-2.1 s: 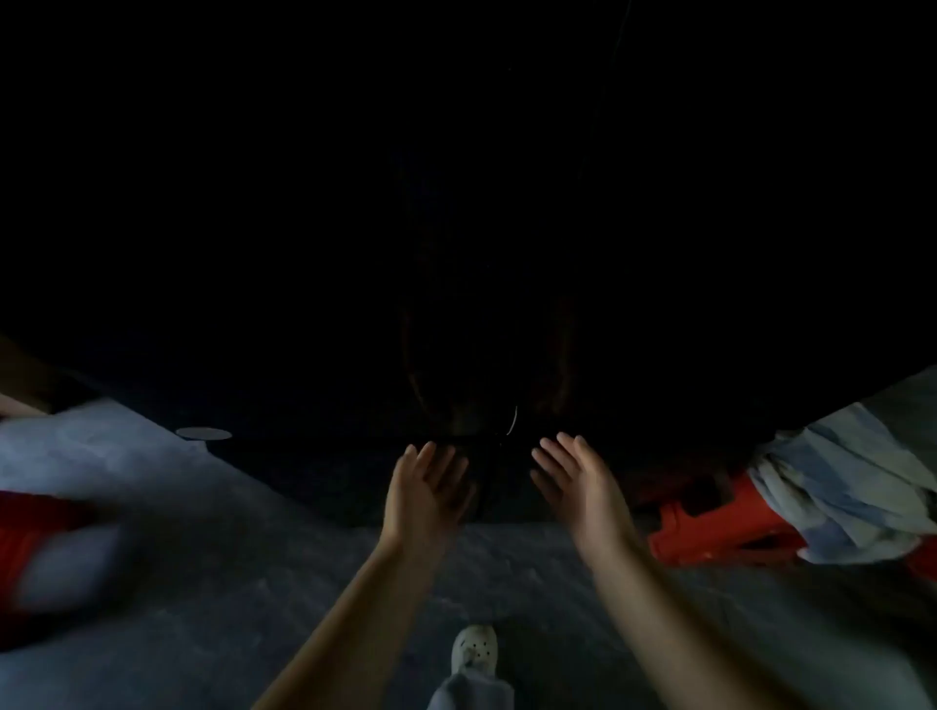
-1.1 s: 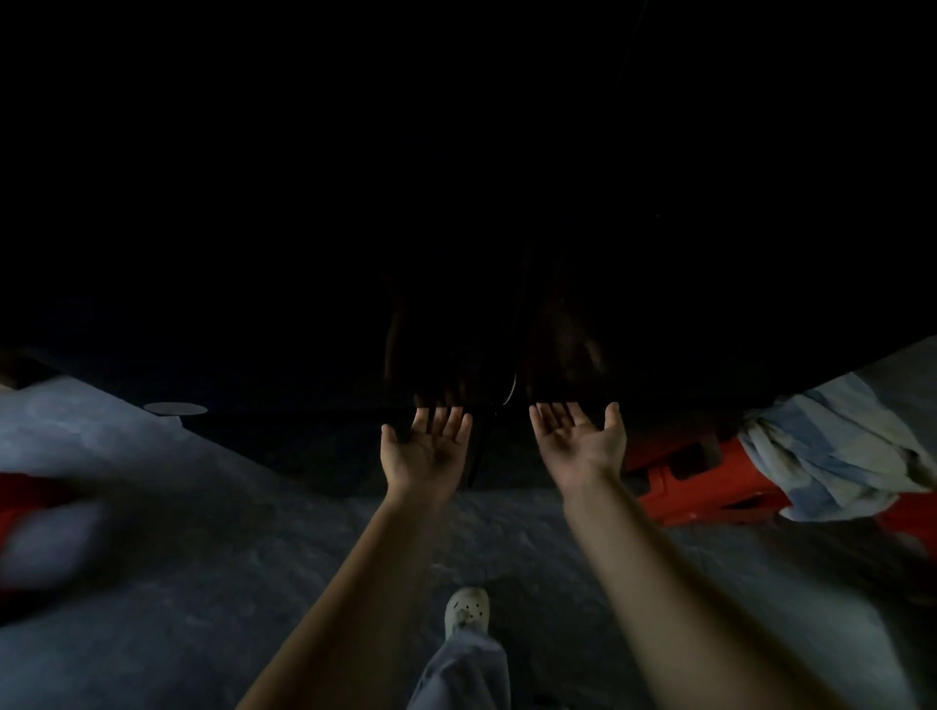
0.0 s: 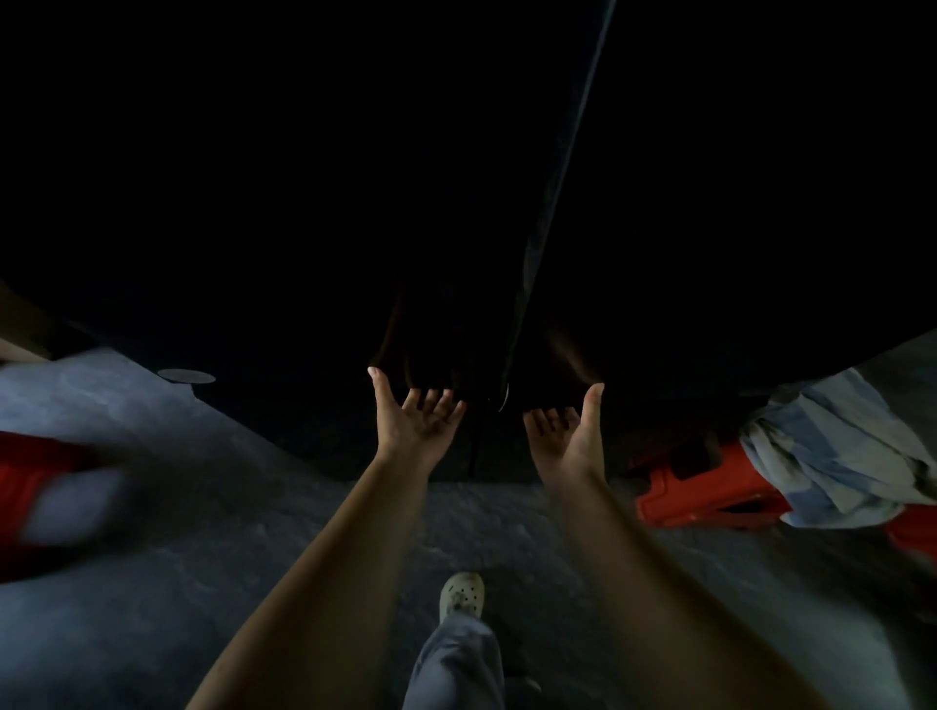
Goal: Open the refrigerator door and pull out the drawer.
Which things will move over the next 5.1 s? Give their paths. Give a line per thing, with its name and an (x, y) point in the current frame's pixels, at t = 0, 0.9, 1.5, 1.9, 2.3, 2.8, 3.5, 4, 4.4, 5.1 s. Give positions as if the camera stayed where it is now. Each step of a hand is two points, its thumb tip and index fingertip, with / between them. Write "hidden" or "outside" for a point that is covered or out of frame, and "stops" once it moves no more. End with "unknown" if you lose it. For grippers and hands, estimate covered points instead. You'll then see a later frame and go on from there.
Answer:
black refrigerator door: (307, 168) (269, 206) (262, 251) (227, 298) (174, 363) (190, 398) (100, 456) outside outside outside
black refrigerator door: (732, 183) (724, 209) (751, 235) (772, 271) (807, 267) (811, 337) stops
left hand: (379, 364)/(435, 377) (368, 395)/(431, 404) (368, 462)/(415, 447) (329, 540)/(378, 503) (353, 588)/(317, 562) (414, 619)/(420, 544) (371, 678)/(375, 598) outside/(266, 709) outside outside
right hand: (594, 384)/(551, 392) (601, 397)/(557, 405) (619, 437)/(573, 444) (654, 481)/(605, 481) (604, 541)/(583, 543) (503, 581)/(498, 517) (429, 595)/(432, 497) outside/(341, 626) outside outside

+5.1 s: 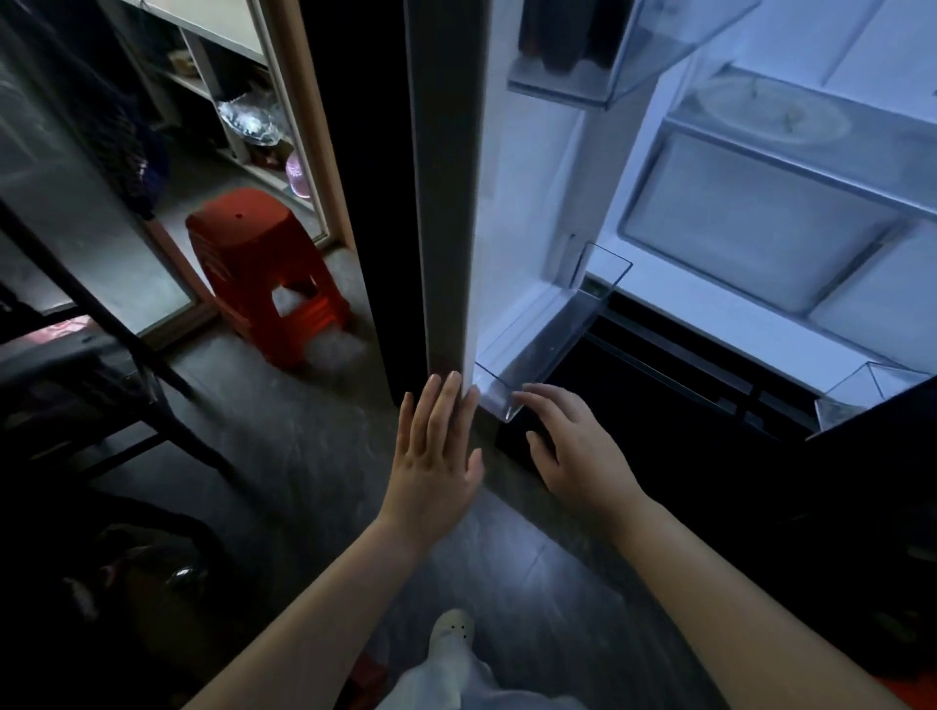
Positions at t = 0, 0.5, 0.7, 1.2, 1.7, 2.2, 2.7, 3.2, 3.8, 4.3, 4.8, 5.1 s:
black refrigerator door: (505, 183) (494, 161) (490, 149) (484, 126) (468, 126) (489, 258) stops
black refrigerator door: (886, 476) (886, 476) (886, 476) (886, 476) (886, 476) (886, 476) (886, 476) (886, 476) outside outside outside outside
left hand: (475, 451)/(466, 385) (467, 410)/(449, 347) (438, 400)/(421, 333) (391, 346)/(383, 285) (407, 343)/(390, 281) (588, 335)/(600, 292) (701, 363)/(728, 321) (756, 355)/(802, 331) (831, 431)/(909, 435) (859, 506)/outside outside outside
right hand: (532, 432)/(518, 393) (497, 389)/(488, 324) (478, 371)/(466, 311) (436, 331)/(425, 278) (447, 338)/(437, 281) (635, 349)/(650, 288) (764, 383)/(795, 338) (783, 392)/(834, 359) (814, 465)/(884, 446) (868, 547)/(936, 537) outside outside

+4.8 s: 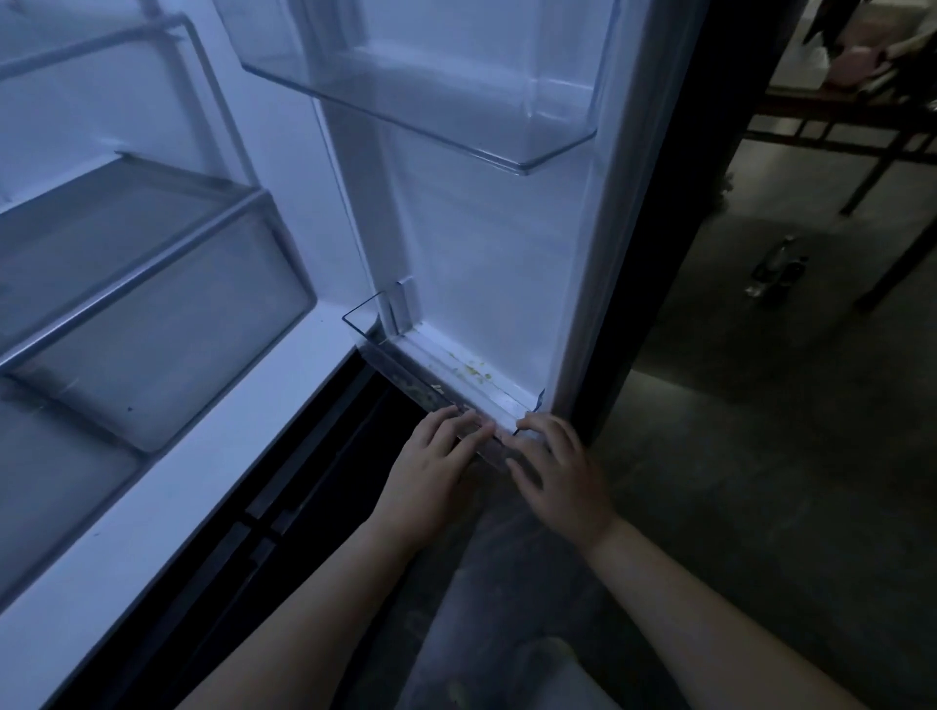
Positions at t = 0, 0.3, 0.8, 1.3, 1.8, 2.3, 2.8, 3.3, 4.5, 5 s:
black refrigerator door: (498, 212) (499, 197) (502, 178) (487, 160) (465, 145) (450, 155) (460, 300) stops
clear-fronted crisper drawer: (51, 490) (51, 490) (51, 490) (51, 490) (51, 490) (51, 490) (51, 490) (51, 490) (51, 490) outside
clear-fronted crisper drawer: (168, 329) (168, 329) (168, 329) (168, 329) (168, 329) (168, 329) (168, 329) (168, 329) (168, 329) (226, 310)
left hand: (475, 467)/(486, 423) (521, 439)/(525, 402) (571, 401)/(576, 359) (601, 359)/(598, 322) (612, 321)/(617, 264) (620, 325)/(615, 262) (515, 341)/(493, 279) (214, 366)/(147, 314) outside outside
right hand: (514, 455)/(509, 434) (550, 421)/(548, 411) (599, 372)/(595, 363) (621, 327)/(622, 318) (626, 289)/(623, 279) (625, 284)/(622, 275) (547, 288)/(539, 252) (267, 319)/(234, 282) (59, 373)/(17, 338) (131, 337)/(118, 349)

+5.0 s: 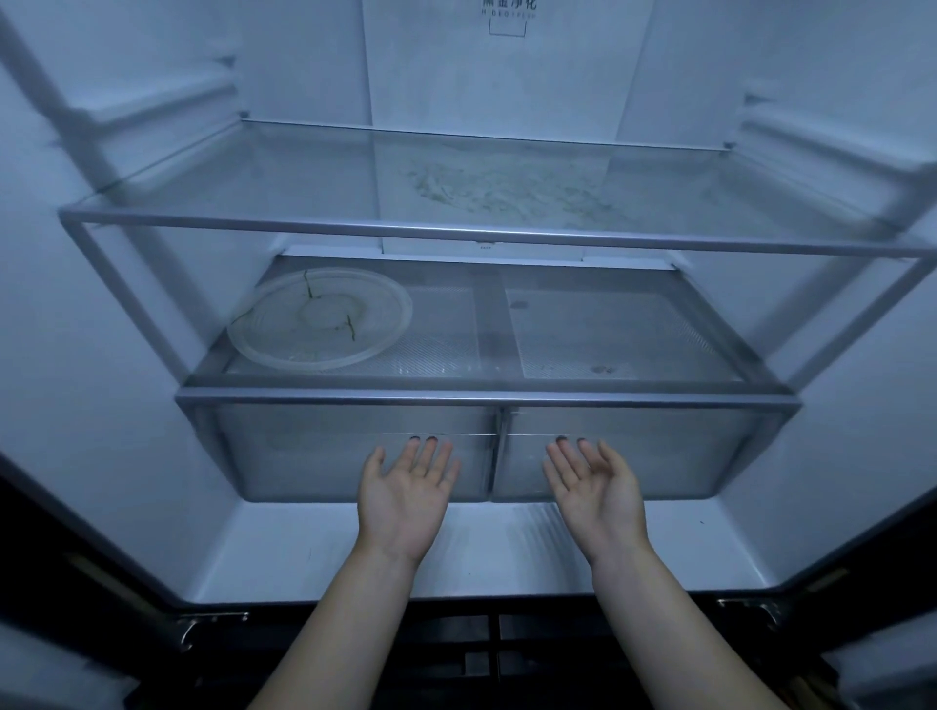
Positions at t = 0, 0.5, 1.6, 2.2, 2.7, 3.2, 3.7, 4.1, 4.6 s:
clear-fronted crisper drawer: (351, 451) (350, 449) (341, 494) (337, 527) (339, 547) (338, 569) (336, 582) (330, 600) (358, 613)
clear-fronted crisper drawer: (644, 451) (643, 452) (670, 498) (693, 529) (706, 544) (715, 566) (732, 591) (728, 601) (730, 615)
left hand: (391, 443)/(423, 436) (380, 445)/(422, 431) (383, 502)/(426, 481) (380, 544)/(423, 518) (383, 577)/(425, 545) (381, 604)/(425, 570) (382, 620)/(426, 587) (380, 632)/(416, 595) (456, 628)/(486, 609)
right hand: (588, 443)/(569, 439) (598, 439)/(576, 430) (613, 490)/(598, 482) (637, 531)/(607, 512) (635, 546)/(612, 530) (650, 574)/(623, 556) (666, 609)/(626, 578) (647, 618)/(626, 596) (624, 626)/(596, 622)

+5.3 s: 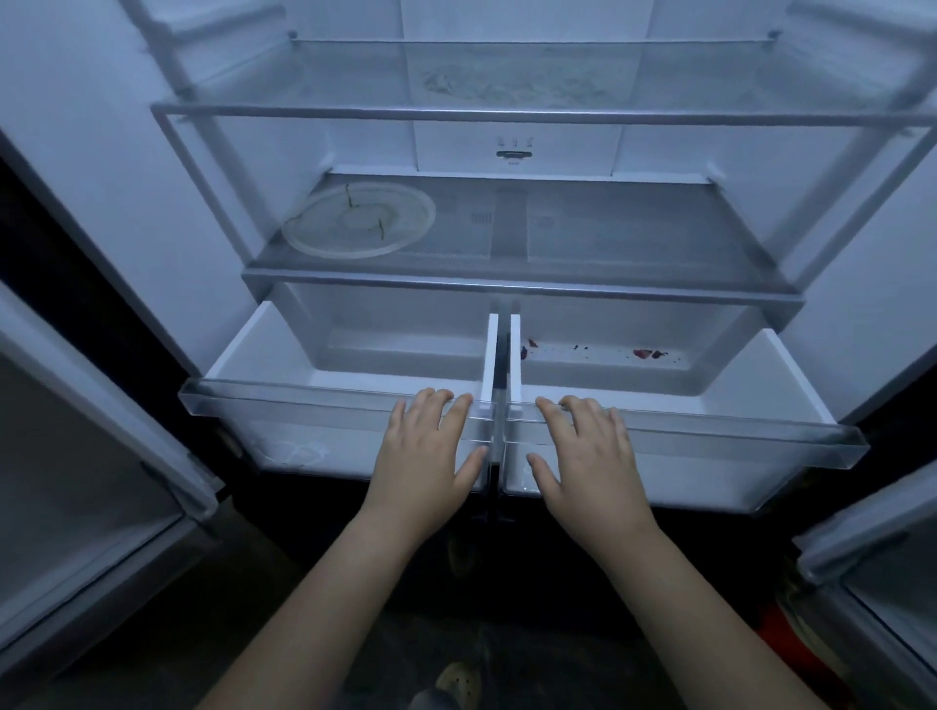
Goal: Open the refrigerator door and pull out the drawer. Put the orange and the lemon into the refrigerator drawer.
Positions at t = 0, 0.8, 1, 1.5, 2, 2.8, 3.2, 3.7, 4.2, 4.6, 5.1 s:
left hand: (479, 444)/(462, 404) (307, 551)/(267, 484) outside unknown
right hand: (533, 458)/(545, 404) (381, 532)/(376, 463) (188, 664)/(171, 573) unknown

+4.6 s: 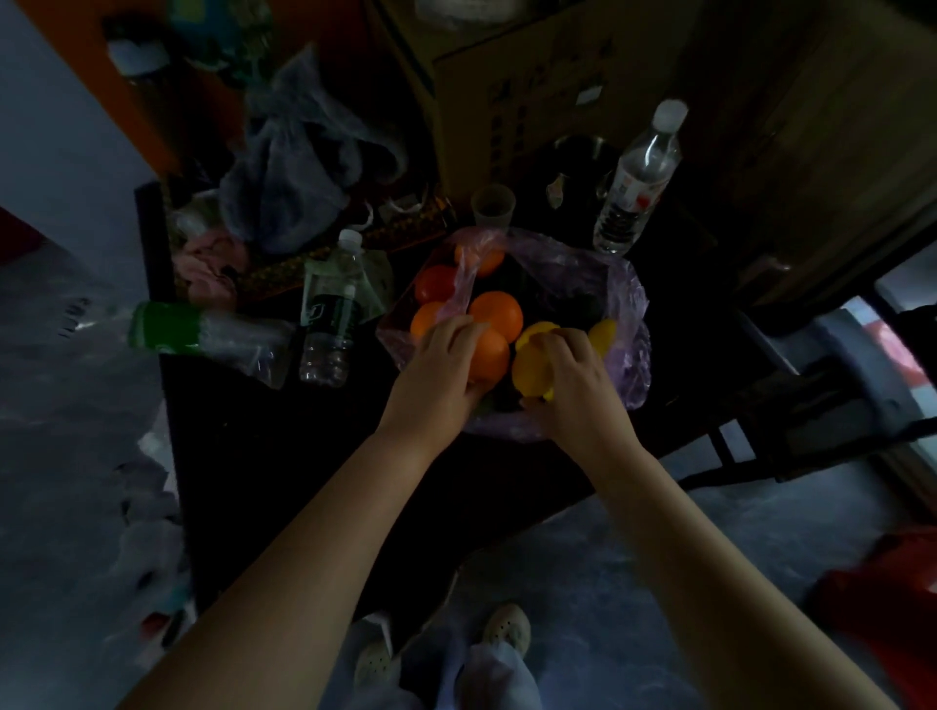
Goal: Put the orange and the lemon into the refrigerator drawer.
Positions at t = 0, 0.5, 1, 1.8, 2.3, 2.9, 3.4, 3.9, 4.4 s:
orange: (482, 356) (476, 421) outside hidden hidden hidden hidden hidden hidden
yellow lemon: (533, 369) (558, 470) outside hidden hidden hidden hidden hidden hidden
left hand: (488, 379)/(485, 321) (477, 471)/(489, 374) outside unknown
right hand: (523, 407)/(535, 341) (524, 504)/(570, 414) outside unknown

